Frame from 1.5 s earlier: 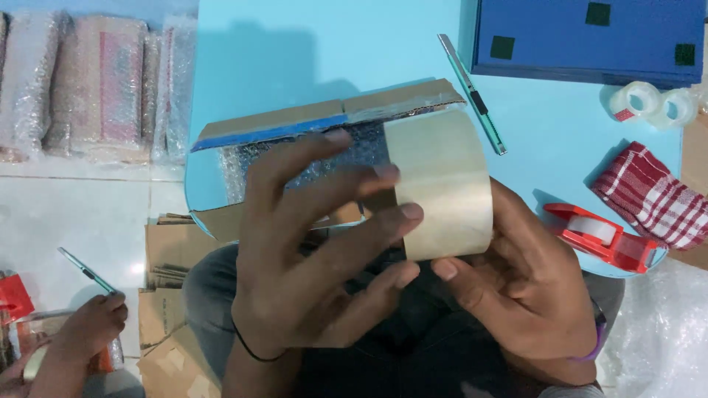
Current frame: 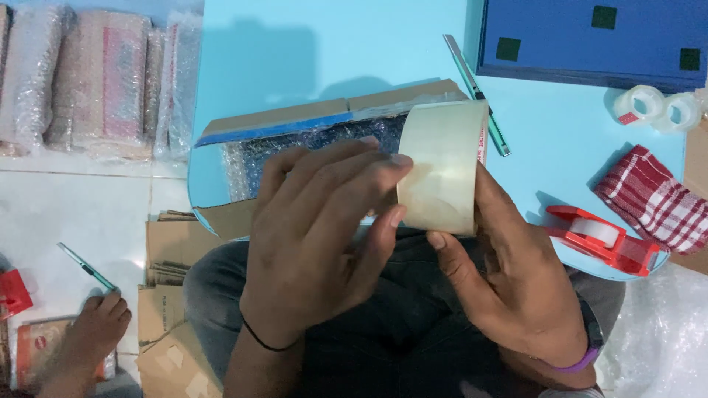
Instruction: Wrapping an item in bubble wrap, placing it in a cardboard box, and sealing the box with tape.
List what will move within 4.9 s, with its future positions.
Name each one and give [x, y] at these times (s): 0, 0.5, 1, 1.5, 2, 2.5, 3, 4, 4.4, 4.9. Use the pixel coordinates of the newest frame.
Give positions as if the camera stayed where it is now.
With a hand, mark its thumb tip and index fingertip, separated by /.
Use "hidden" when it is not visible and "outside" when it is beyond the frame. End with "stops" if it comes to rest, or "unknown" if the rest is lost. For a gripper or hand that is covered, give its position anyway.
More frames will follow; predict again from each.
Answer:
large clear packing tape roll: [442, 168] [449, 165] [444, 166] [441, 168] [440, 168] [455, 179] [450, 258] [459, 304] [447, 356] [469, 341]
left hand: [404, 205]/[397, 169] [408, 197]/[402, 191] [410, 212]/[416, 165] [411, 213]/[435, 188] [417, 205]/[413, 195] [420, 234]/[422, 228] [420, 250]/[424, 230] [477, 352]/[470, 234] [467, 392]/[474, 280] [482, 393]/[450, 268]
right hand: [438, 247]/[457, 158] [440, 245]/[463, 153] [443, 242]/[465, 156] [437, 245]/[463, 163] [437, 241]/[459, 160] [451, 250]/[487, 174] [454, 269]/[455, 195] [550, 335]/[557, 314] [545, 333]/[545, 315] outside/[583, 396]

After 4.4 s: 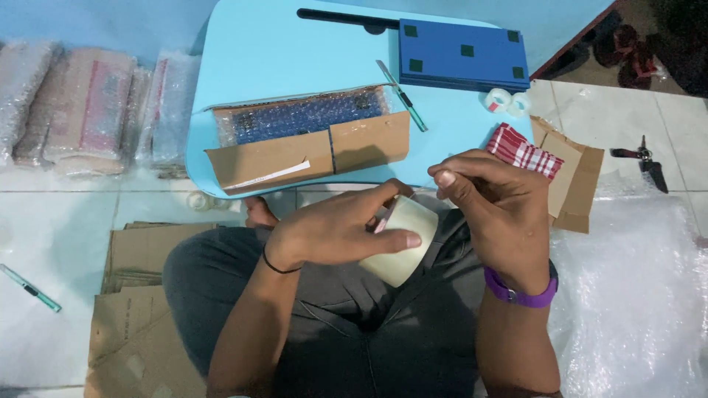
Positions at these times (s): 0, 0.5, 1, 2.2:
large clear packing tape roll: [398, 240] [412, 240] [419, 232] [436, 231]
left hand: [411, 234]/[407, 199] [421, 245]/[393, 210] [424, 244]/[425, 181] [447, 249]/[443, 194]
right hand: [440, 180]/[438, 170] [452, 182]/[452, 173] [476, 163]/[477, 149] [591, 126]/[601, 106]

